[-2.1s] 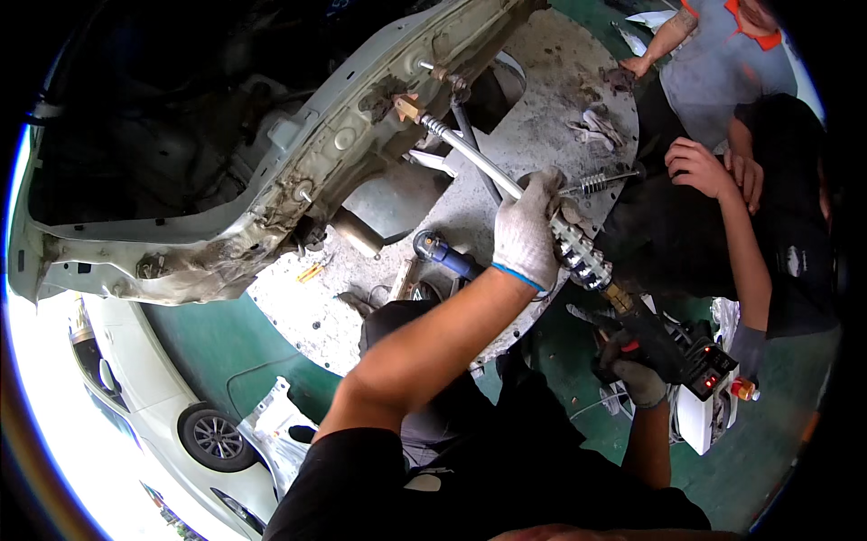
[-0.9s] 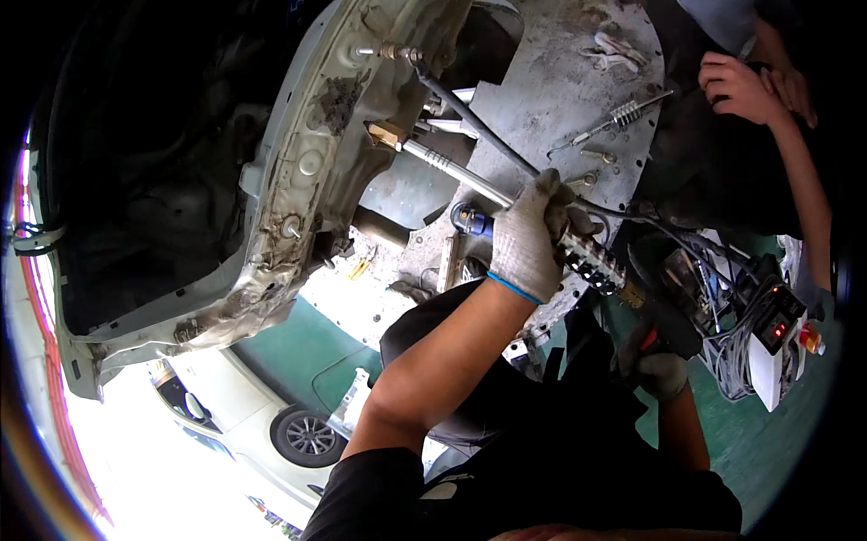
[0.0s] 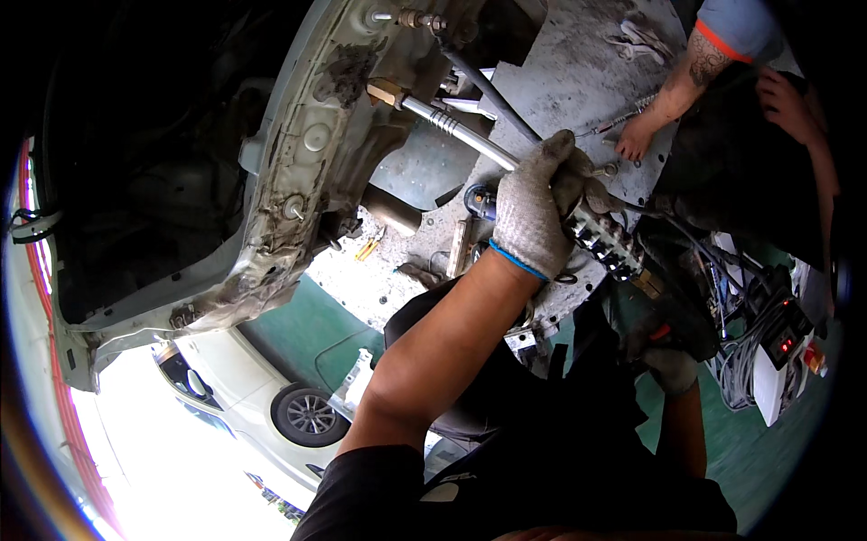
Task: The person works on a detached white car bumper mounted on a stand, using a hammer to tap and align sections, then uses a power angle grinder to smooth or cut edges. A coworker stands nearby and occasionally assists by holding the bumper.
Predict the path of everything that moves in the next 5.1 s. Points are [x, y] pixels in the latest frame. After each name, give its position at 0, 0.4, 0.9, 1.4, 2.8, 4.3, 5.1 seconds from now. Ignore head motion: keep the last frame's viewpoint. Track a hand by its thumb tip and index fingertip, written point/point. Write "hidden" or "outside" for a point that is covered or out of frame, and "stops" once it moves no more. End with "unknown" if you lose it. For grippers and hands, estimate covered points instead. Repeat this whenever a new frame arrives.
slide-hammer dent puller welding gun: [553, 193] [562, 187] [578, 179] [581, 176] [576, 163] [575, 189] [571, 172]
left hand: [559, 140]/[582, 161] [567, 132]/[589, 158] [572, 109]/[595, 139] [531, 85]/[550, 101] [518, 90]/[541, 84] [571, 132]/[591, 136] [531, 106]/[550, 107]
right hand: [640, 353]/[645, 326] [663, 341]/[658, 320] [686, 343]/[681, 312] [691, 346]/[686, 309] [690, 346]/[684, 311] [662, 348]/[660, 314] [672, 345]/[668, 312]

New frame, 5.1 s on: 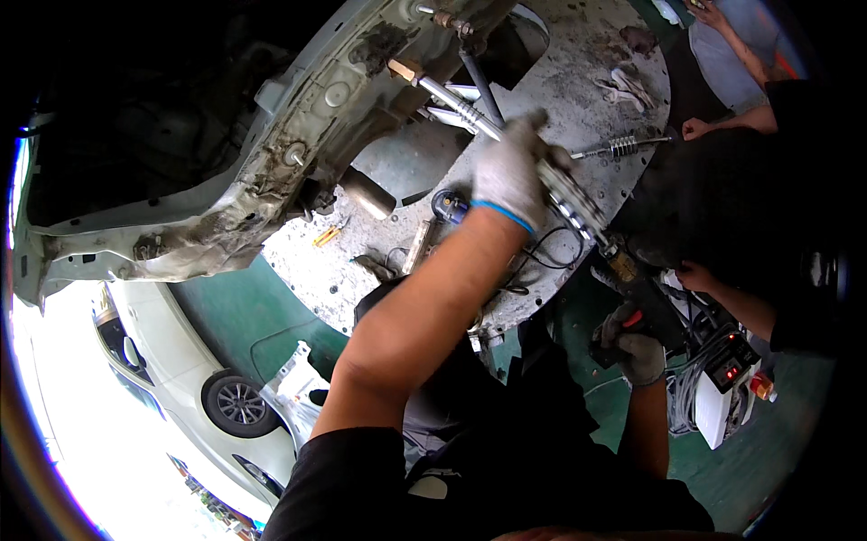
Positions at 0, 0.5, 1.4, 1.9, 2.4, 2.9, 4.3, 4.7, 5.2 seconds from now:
slide-hammer dent puller welding gun: [549, 176] [556, 213] [555, 175] [562, 179] [557, 206] [548, 180] [545, 204] [526, 204] [520, 205]
left hand: [527, 113]/[541, 119] [565, 132]/[577, 167] [557, 129]/[572, 139] [565, 129]/[570, 146] [564, 160]/[572, 171] [554, 136]/[565, 146] [552, 152]/[565, 170] [532, 151]/[546, 173] [525, 155]/[540, 176]
right hand: [623, 345]/[621, 316] [624, 331]/[634, 309] [622, 338]/[617, 312] [625, 343]/[619, 310] [612, 353]/[607, 325] [607, 339]/[603, 311] [616, 343]/[611, 320] [594, 342]/[588, 316] [588, 340]/[581, 318]

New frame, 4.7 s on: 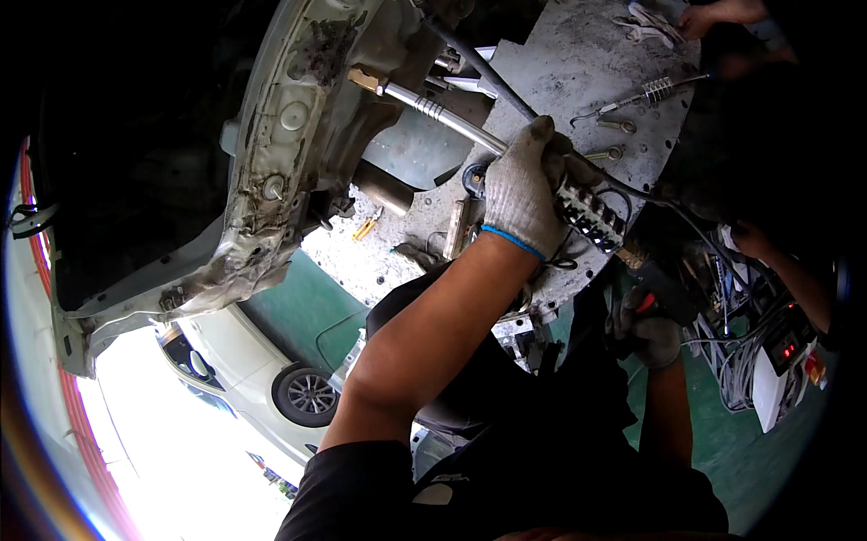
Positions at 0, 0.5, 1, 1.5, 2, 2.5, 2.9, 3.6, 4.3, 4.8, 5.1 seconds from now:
slide-hammer dent puller welding gun: [549, 184] [542, 185] [541, 186] [596, 241] [534, 189] [539, 183] [536, 188] [538, 195] [541, 192] [537, 199] [531, 216]
left hand: [543, 121]/[564, 146] [536, 126]/[558, 150] [532, 125]/[555, 145] [613, 201]/[624, 205] [535, 132]/[554, 147] [535, 134]/[555, 141] [535, 139]/[554, 148] [530, 134]/[553, 142] [508, 127]/[527, 140] [511, 124]/[549, 166] [500, 136]/[538, 186]
right hand: [641, 334]/[634, 304] [634, 334]/[627, 307] [636, 339]/[629, 315] [660, 367]/[652, 348] [630, 336]/[620, 310] [632, 333]/[621, 312] [629, 339]/[619, 316] [634, 349]/[626, 327] [636, 346]/[625, 324] [628, 329]/[620, 313] [618, 335]/[610, 316]

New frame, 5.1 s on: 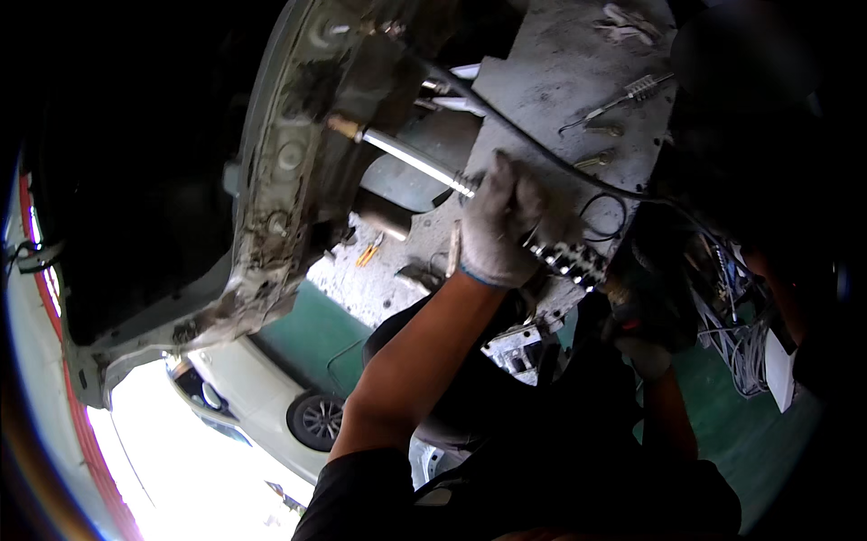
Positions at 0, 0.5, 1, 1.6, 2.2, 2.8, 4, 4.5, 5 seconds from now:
slide-hammer dent puller welding gun: [522, 233] [534, 215] [537, 199] [541, 208] [539, 212] [542, 211] [523, 198] stops
left hand: [482, 162]/[523, 205] [515, 146]/[539, 174] [525, 141]/[541, 163] [531, 152]/[549, 171] [531, 156]/[548, 175] [537, 158]/[553, 174] [504, 148]/[529, 167] [507, 149]/[531, 169] [510, 148]/[535, 172]
right hand: [621, 336]/[612, 319] [636, 345]/[620, 323] [643, 341]/[627, 324] [646, 337]/[631, 337] [642, 331]/[624, 330] [647, 332]/[632, 326] [637, 324]/[619, 313] [635, 327]/[618, 314] [618, 335]/[614, 317]

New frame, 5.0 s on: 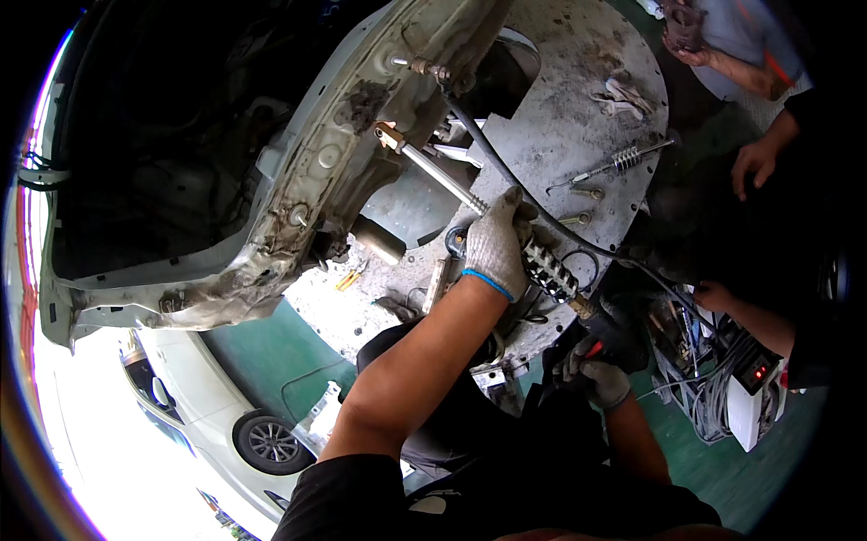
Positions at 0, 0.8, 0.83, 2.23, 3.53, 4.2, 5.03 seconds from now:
slide-hammer dent puller welding gun: [516, 241] [522, 235] [524, 231] [538, 227] [525, 221] stops
long-handled sledgehammer: hidden hidden hidden hidden [249, 126] [252, 66] outside
left hand: [513, 189]/[531, 212] [518, 191]/[528, 198] [519, 187]/[530, 196] [324, 213]/[326, 184] [275, 179]/[271, 194] [297, 170]/[301, 172] [275, 169]/[277, 186]
right hand: [586, 368]/[584, 351] [598, 364]/[592, 348] [600, 363]/[594, 348] [573, 265]/[574, 265] [534, 210]/[527, 195] [307, 78]/[308, 69] [265, 21]/[258, 16]

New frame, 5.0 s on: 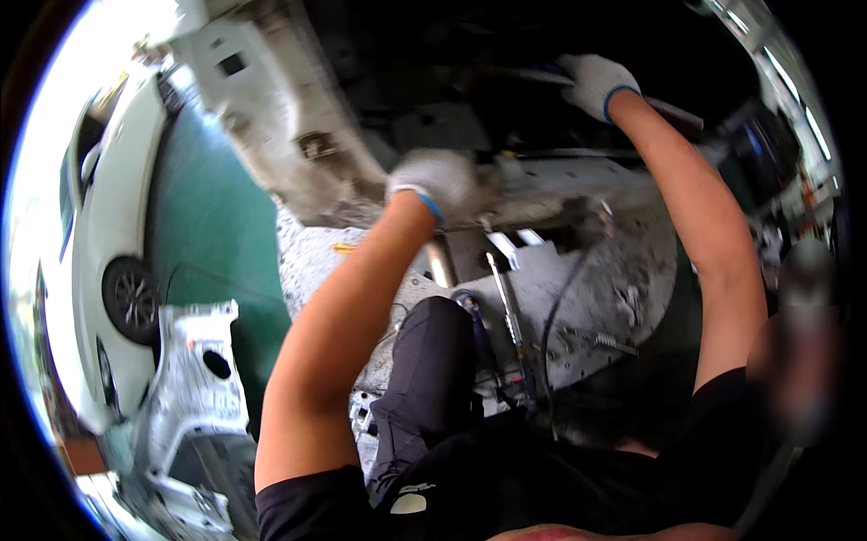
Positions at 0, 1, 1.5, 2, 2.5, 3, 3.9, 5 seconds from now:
long-handled sledgehammer: [610, 89] [490, 379] [501, 265] [481, 259] [476, 258] [471, 253] [472, 266] [466, 282]
left hand: [497, 176]/[460, 172] [501, 119]/[485, 118] [484, 105]/[458, 96] [503, 117]/[470, 111] [500, 118]/[482, 119] [509, 118]/[477, 120] [503, 128]/[474, 107] [504, 126]/[477, 116]
right hand: [573, 86]/[567, 71] [497, 351]/[493, 356] [542, 233]/[534, 243] [523, 230]/[517, 237] [519, 216]/[514, 228] [509, 226]/[505, 236] [512, 235]/[508, 243] [502, 243]/[494, 254]

